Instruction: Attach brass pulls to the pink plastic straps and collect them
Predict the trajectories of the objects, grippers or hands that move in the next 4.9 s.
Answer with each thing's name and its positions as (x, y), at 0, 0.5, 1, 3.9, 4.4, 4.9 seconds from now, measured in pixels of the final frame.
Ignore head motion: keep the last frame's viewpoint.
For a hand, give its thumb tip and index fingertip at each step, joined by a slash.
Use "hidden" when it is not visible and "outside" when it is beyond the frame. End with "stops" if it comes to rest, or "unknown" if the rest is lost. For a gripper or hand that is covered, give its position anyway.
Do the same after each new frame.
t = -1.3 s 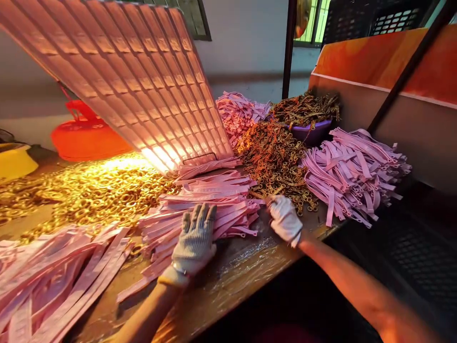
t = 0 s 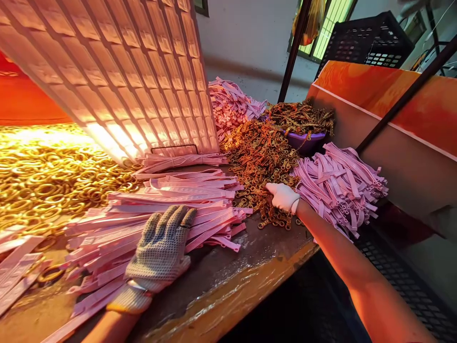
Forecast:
long strip of brass pulls: hidden hidden (307, 155) hidden (320, 179) (320, 179)
right hand: (268, 199)/(262, 195) (281, 215)/(270, 214) (302, 166)/(306, 161) unknown

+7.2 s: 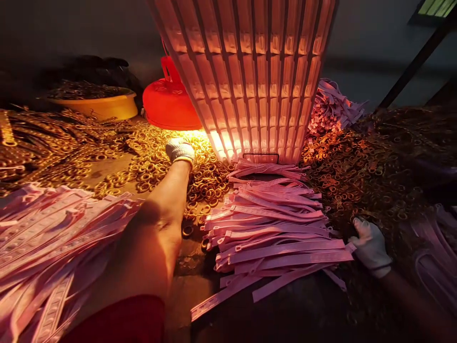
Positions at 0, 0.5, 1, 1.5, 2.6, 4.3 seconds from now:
right hand: (351, 235)/(346, 229) (353, 220)/(351, 221) unknown

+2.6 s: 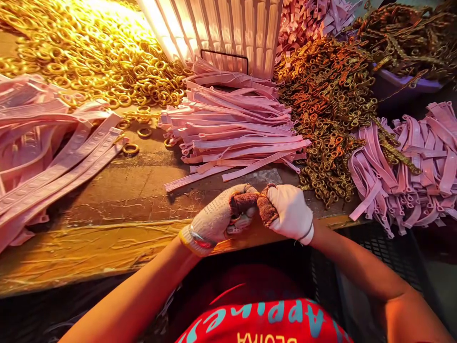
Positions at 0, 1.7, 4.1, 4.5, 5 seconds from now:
brass pull: (260, 197) (259, 219) hidden (297, 182) (282, 204)
pink plastic strap: hidden hidden (243, 172) (245, 177) (252, 180)
left hand: (262, 200)/(254, 211) (277, 240)/(271, 228) (197, 151)/(203, 153) (281, 168)/(295, 156) (279, 196)/(274, 211)
right hand: (261, 202)/(266, 203) (264, 225)/(252, 213) (309, 179)/(307, 173) (299, 194)/(294, 185) (290, 215)/(281, 200)

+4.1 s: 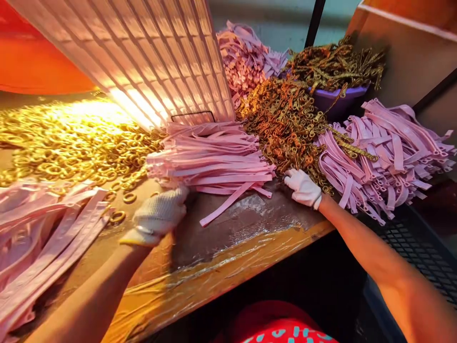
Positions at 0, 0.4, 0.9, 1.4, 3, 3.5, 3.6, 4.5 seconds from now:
brass pull: hidden (278, 197) (266, 222) (257, 227) (262, 225) (262, 225) (262, 225) hidden
brass pull: hidden hidden hidden hidden hidden (294, 173) (294, 176) (251, 232)
pink plastic strap: (227, 203) (230, 206) (230, 210) (227, 212) (197, 238) stops
left hand: (177, 198)/(185, 198) (257, 189)/(268, 174) (257, 216)/(259, 232) (255, 235)/(255, 244) (200, 240)/(204, 240) (231, 228)/(236, 248) (236, 227)/(238, 251) (251, 240)/(247, 237)
right hand: (290, 190)/(287, 185) (283, 207)/(276, 200) (276, 231)/(264, 219) (262, 225)/(269, 235) (277, 193)/(280, 186) (299, 185)/(297, 179) (298, 185)/(298, 182) (263, 241)/(258, 243)

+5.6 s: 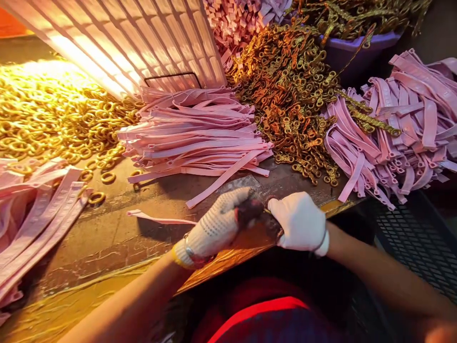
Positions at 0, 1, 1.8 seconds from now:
brass pull: (266, 210) hidden (246, 213)
pink plastic strap: (225, 177) (215, 186) (202, 203)
left hand: (265, 206)/(255, 219) (242, 202)/(245, 183) (239, 215)/(230, 236)

